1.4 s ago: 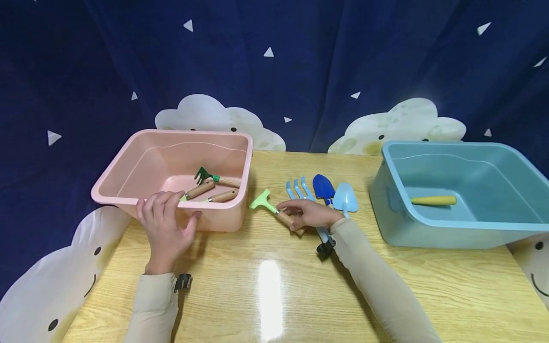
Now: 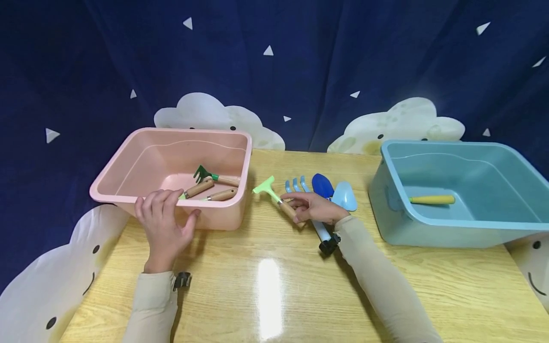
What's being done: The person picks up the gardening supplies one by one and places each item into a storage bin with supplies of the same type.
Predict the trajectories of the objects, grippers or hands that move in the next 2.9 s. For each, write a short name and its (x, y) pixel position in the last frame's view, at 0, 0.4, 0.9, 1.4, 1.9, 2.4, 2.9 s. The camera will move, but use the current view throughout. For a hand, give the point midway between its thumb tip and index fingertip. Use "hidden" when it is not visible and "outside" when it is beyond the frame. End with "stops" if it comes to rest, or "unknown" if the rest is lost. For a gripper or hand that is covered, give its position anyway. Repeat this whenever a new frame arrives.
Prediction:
light green rake with wooden handle: (280, 202) (284, 185) (282, 174) (288, 165) (284, 142) (254, 132) (227, 128)
right hand: (290, 207) (294, 193) (291, 182) (296, 173) (292, 150) (265, 141) (239, 137)

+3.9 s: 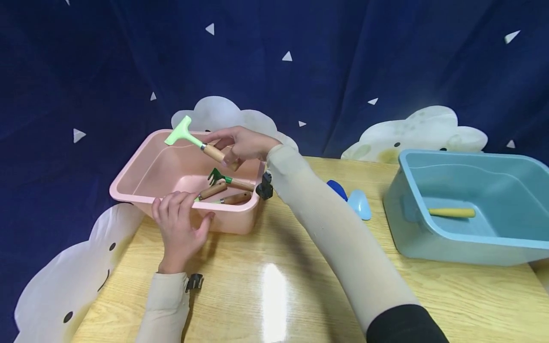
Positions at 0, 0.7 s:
light green rake with wooden handle: (204, 148) (209, 175)

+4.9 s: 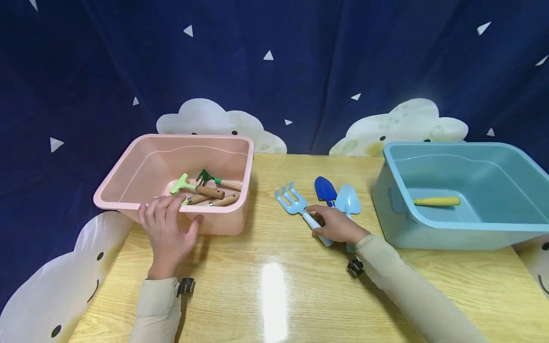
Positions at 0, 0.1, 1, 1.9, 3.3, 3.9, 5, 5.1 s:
light blue garden fork: (304, 212) (303, 212) (299, 218) (294, 220) (295, 213) (294, 185) (269, 150) (268, 148)
right hand: (311, 221) (311, 219) (312, 227) (309, 229) (309, 222) (309, 198) (286, 165) (284, 163)

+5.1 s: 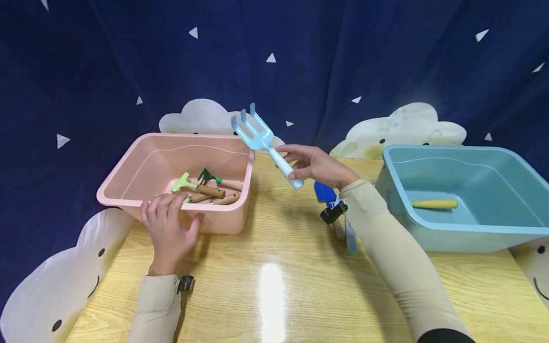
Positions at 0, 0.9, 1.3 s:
light blue garden fork: (269, 149) (241, 141) (218, 138)
right hand: (285, 163) (260, 155) (239, 149)

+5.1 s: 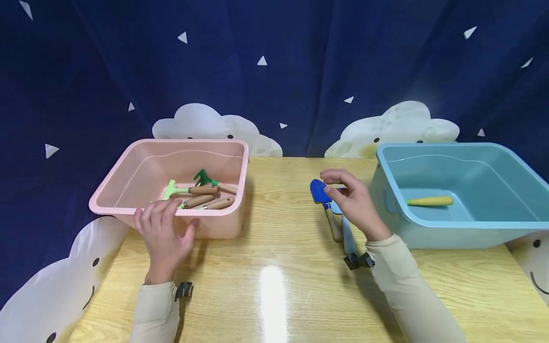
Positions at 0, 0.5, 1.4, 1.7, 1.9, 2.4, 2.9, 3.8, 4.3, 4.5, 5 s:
light blue trowel: (346, 222) (346, 222) (346, 222) (346, 222) (346, 222) (346, 222) (346, 222) (346, 222) (343, 213) (338, 212) (326, 211)
dark blue shovel with wooden handle: (326, 205) (326, 205) (326, 205) (326, 205) (326, 205) (326, 205) (326, 205) (326, 205) (326, 205) (320, 203) (305, 198)
left hand: (189, 210) (184, 204) (298, 206) (327, 211) (337, 214) (352, 228) (350, 232) (351, 227) (350, 232) (341, 231) (316, 226)
right hand: (325, 181) (334, 188) (356, 213) (384, 209) (399, 213) (453, 218) (474, 224) (466, 223) stops

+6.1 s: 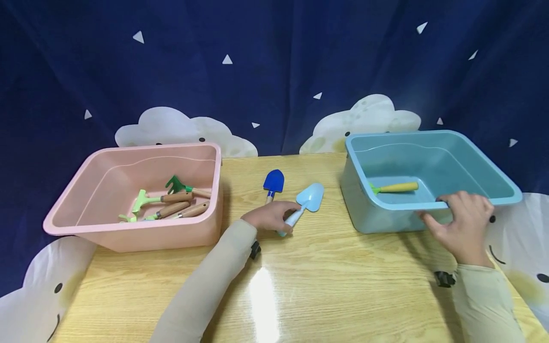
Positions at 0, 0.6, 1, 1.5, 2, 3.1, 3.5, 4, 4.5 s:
light blue trowel: (303, 209) (305, 207) (310, 211) (310, 216) (311, 220) (313, 215) (311, 204) (315, 189) (315, 173)
left hand: (300, 219) (303, 218) (305, 222) (301, 223) (301, 227) (301, 225) (301, 216) (306, 202) (308, 188)

